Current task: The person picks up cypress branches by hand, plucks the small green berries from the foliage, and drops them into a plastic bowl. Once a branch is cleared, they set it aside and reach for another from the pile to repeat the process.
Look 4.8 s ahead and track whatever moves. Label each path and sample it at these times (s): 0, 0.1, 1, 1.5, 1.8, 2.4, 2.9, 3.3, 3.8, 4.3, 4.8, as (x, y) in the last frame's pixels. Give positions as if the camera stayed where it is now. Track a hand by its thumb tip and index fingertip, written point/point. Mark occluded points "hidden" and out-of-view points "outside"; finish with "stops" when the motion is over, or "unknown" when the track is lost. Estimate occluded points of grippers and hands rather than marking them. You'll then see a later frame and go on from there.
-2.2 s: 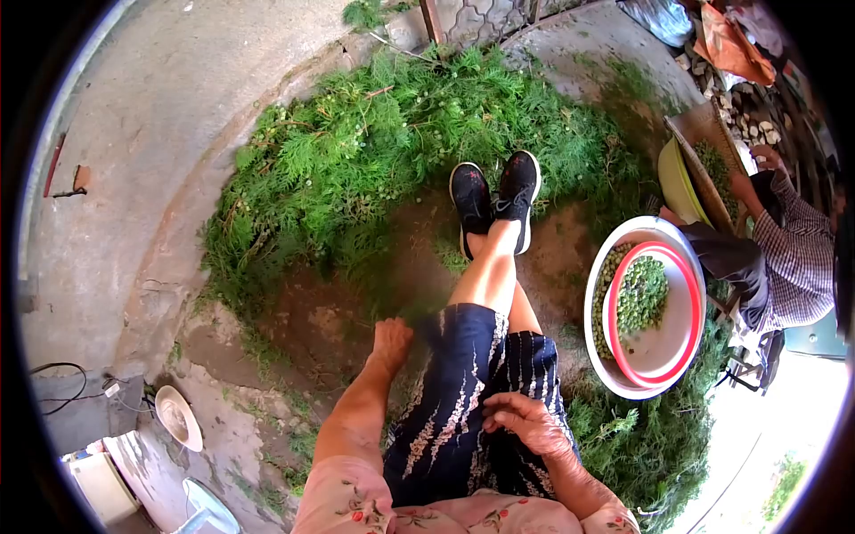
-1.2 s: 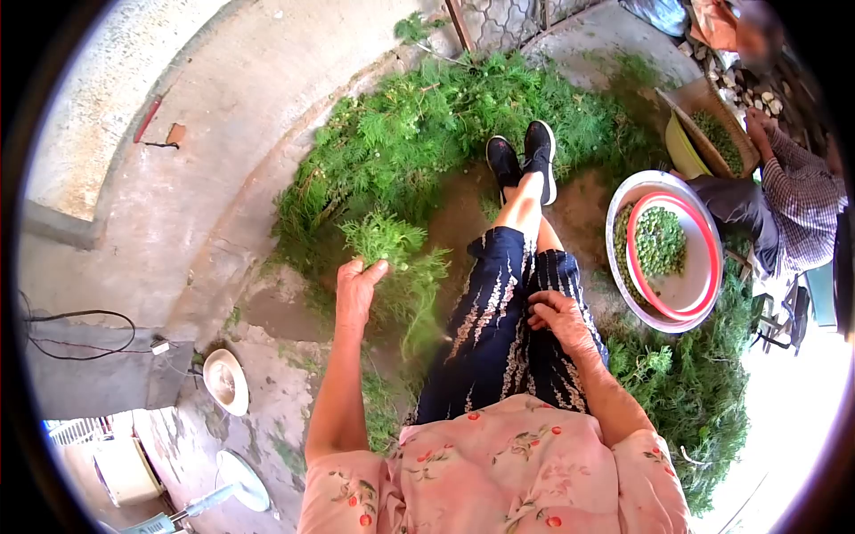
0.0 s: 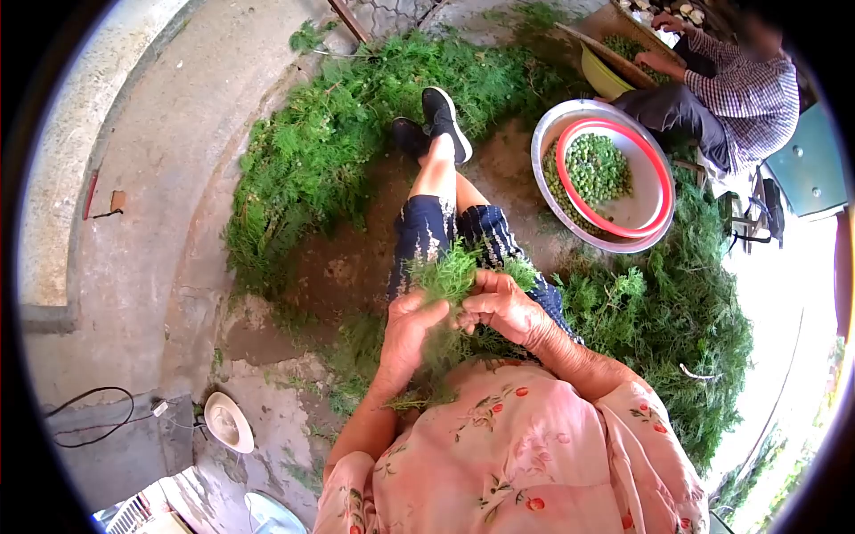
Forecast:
green cypress branch: (444, 304) (444, 303) (453, 299) (451, 295) (449, 301) (456, 301) (432, 301) (426, 304) (416, 304) (412, 278) (422, 289)
left hand: (450, 304)/(456, 294) (446, 300)/(453, 294) (450, 299)/(456, 300) (445, 298)/(444, 301) (444, 303)/(444, 306) (451, 303)/(447, 315) (394, 289)/(400, 304) (383, 294)/(384, 292) (353, 305)/(330, 284) (394, 320)/(388, 302) (414, 320)/(412, 304)
right hand: (464, 298)/(458, 292) (467, 298)/(460, 287) (462, 300)/(452, 280) (458, 301)/(466, 312) (464, 311)/(474, 320) (466, 313)/(473, 327) (615, 197)/(605, 193) (499, 260)/(493, 255) (437, 318)/(436, 306) (418, 303)/(417, 291) (442, 288)/(434, 275)

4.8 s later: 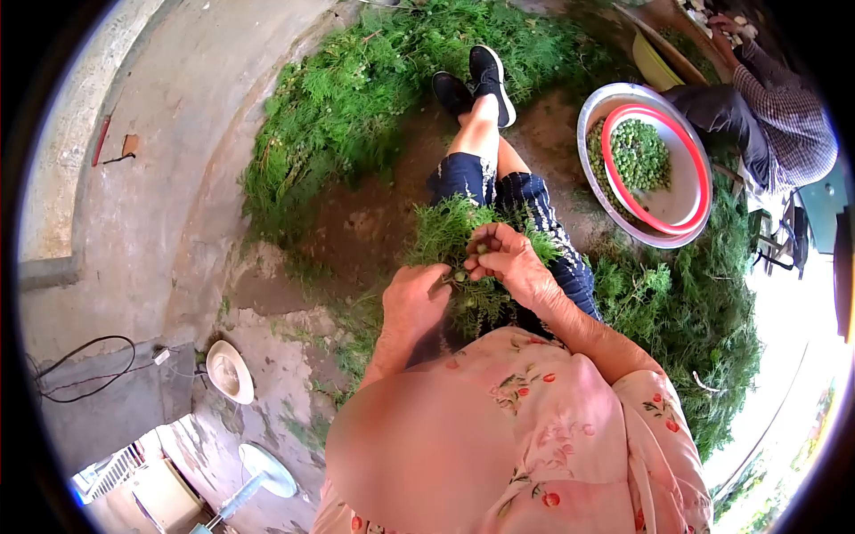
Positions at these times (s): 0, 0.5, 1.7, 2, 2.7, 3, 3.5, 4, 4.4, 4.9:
green cypress branch: (458, 254) (461, 244) (459, 228) (460, 230) (469, 230) (471, 227) (474, 232) (480, 230) stops
handful of green berries: (481, 250) hidden hidden hidden (490, 289) (495, 289) (523, 301) (524, 275) (513, 288) (499, 305)
left hand: (444, 286)/(445, 268) (450, 286)/(443, 277) (445, 258)/(439, 258) (450, 276)/(439, 250) (462, 268)/(481, 233) (470, 260)/(474, 239) (470, 250)/(469, 237) (473, 251)/(466, 241) (472, 261)/(472, 247) (468, 254)/(467, 246)
right hand: (481, 256)/(473, 240) (461, 273)/(459, 263) (464, 273)/(475, 269) (471, 275)/(475, 271) (483, 283)/(482, 284) (486, 272)/(488, 285) (507, 300)/(513, 308) (519, 252)/(516, 248) (503, 257)/(505, 247) (496, 302)/(497, 294)

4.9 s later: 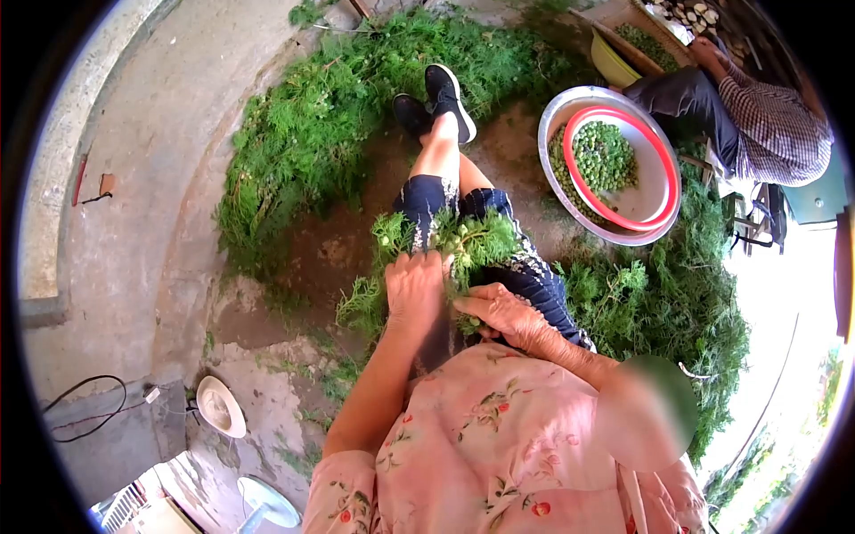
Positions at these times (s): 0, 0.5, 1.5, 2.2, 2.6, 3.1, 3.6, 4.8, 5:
green cypress branch: (445, 250) (443, 242) (428, 267) (411, 254) (414, 249) (435, 259) (454, 262) (370, 213) (318, 213)
handful of green berries: (468, 323) (532, 291) hidden hidden hidden hidden hidden hidden hidden
left hand: (435, 275)/(433, 268) (443, 262)/(428, 262) (408, 265)/(395, 264) (432, 281)/(433, 274) (437, 282)/(440, 278) (451, 282)/(452, 281) (435, 264)/(431, 256) (341, 229)/(338, 219) (282, 202)/(285, 187)
right hand: (464, 321)/(465, 312) (536, 265)/(531, 284) (497, 224)/(487, 220) (436, 284)/(438, 262) (454, 285)/(456, 278) (485, 312)/(490, 321) (633, 185)/(628, 183) (526, 221)/(516, 221) (491, 233)/(480, 235)

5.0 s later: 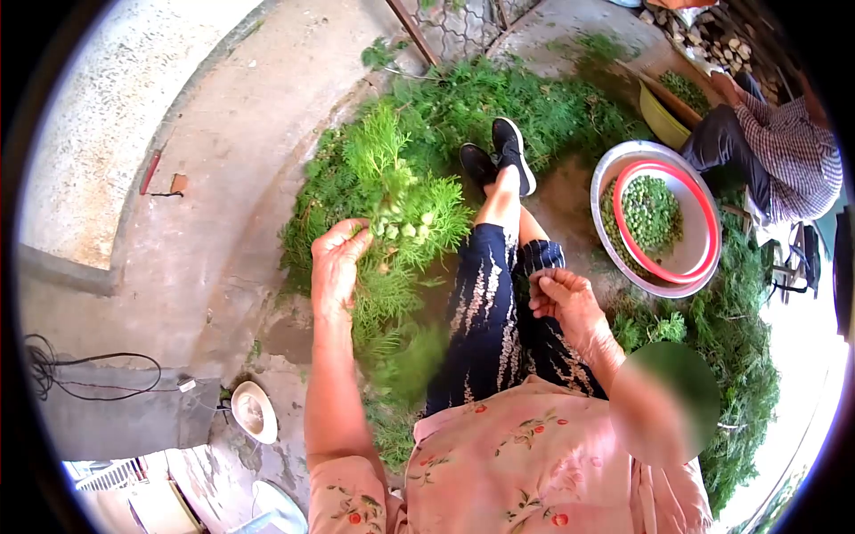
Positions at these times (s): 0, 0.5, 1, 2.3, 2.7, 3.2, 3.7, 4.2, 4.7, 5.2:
green cypress branch: (398, 247) (465, 315) (475, 317) (476, 315) (474, 322) (431, 313) (383, 307) (489, 313) (514, 334) (511, 339)
left hand: (368, 233)/(371, 221) (436, 241)/(444, 240) (446, 263)/(452, 263) (426, 266)/(435, 267) (412, 267)/(422, 264) (335, 260)/(339, 260) (318, 271)/(325, 269) (457, 277)/(464, 276) (496, 293)/(503, 288) (498, 301)/(505, 295)
right hand: (543, 279)/(534, 280) (538, 290)/(531, 290) (501, 374)/(505, 357) (537, 301)/(529, 313) (516, 344)/(508, 353) (528, 402)/(531, 384) (675, 245)/(664, 251) (713, 232)/(705, 228) (515, 302)/(520, 276) (529, 291)/(530, 282)

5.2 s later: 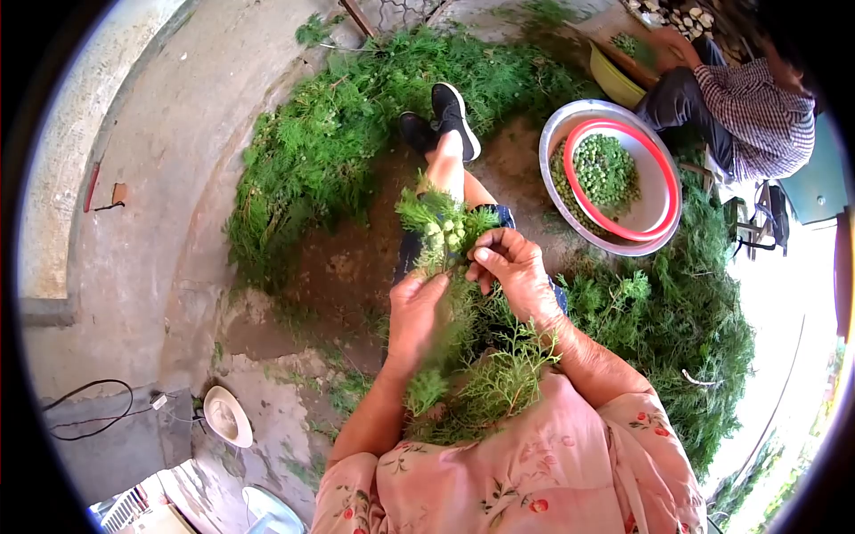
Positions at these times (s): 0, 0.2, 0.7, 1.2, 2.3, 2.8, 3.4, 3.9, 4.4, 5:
green cypress branch: (461, 314) (462, 314) (461, 313) (454, 309) (455, 312) (456, 313) (464, 312) (464, 314) (454, 317) (441, 320)
left hand: (443, 275)/(450, 267) (444, 271)/(451, 264) (444, 275)/(447, 273) (429, 268)/(437, 273) (430, 273)/(441, 271) (441, 276)/(449, 273) (436, 285)/(447, 285) (450, 282)/(458, 285) (434, 294)/(439, 281) (416, 269)/(424, 273)
right hand: (476, 261)/(476, 251) (467, 275)/(465, 262) (461, 259)/(462, 263) (455, 274)/(462, 258) (487, 257)/(480, 249) (459, 265)/(463, 250) (483, 253)/(483, 249) (483, 273)/(466, 260) (475, 277)/(460, 263) (462, 303)/(462, 322)

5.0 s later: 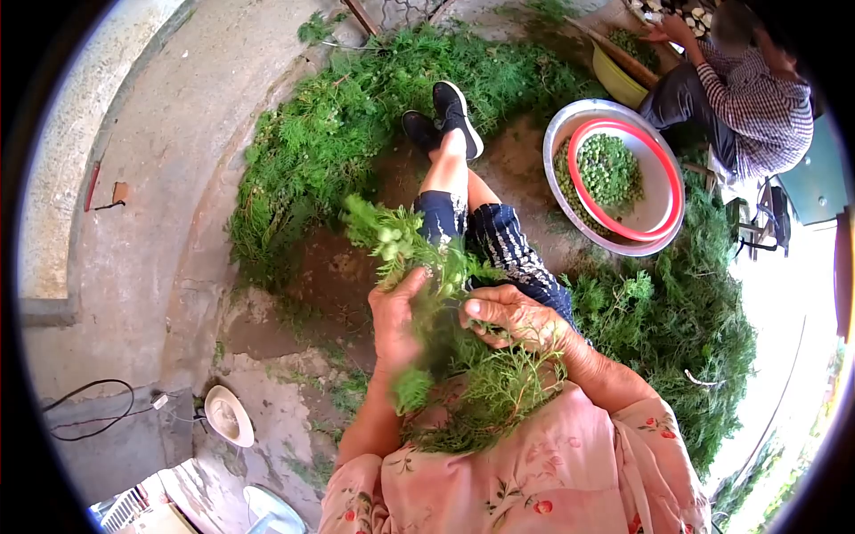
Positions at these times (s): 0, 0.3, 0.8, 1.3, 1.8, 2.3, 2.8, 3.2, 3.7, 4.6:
green cypress branch: (448, 320) (446, 310) (462, 314) (470, 320) (443, 313) (356, 326) (400, 288) (368, 281) (296, 218) (443, 278)
left hand: (422, 269)/(430, 273) (398, 268)/(408, 269) (433, 270)/(440, 278) (458, 274)/(465, 272) (390, 269)/(411, 274) (342, 246)/(357, 249) (317, 248)/(335, 237) (284, 233)/(295, 228) (282, 238)/(277, 224) (438, 290)/(432, 293)
right hand: (469, 304)/(468, 323) (592, 210)/(582, 214) (656, 188)/(644, 185) (474, 265)/(479, 256) (636, 172)/(622, 174) (568, 210)/(555, 208) (481, 275)/(474, 263) (539, 221)/(528, 217) (523, 235)/(512, 233) (454, 286)/(450, 261)

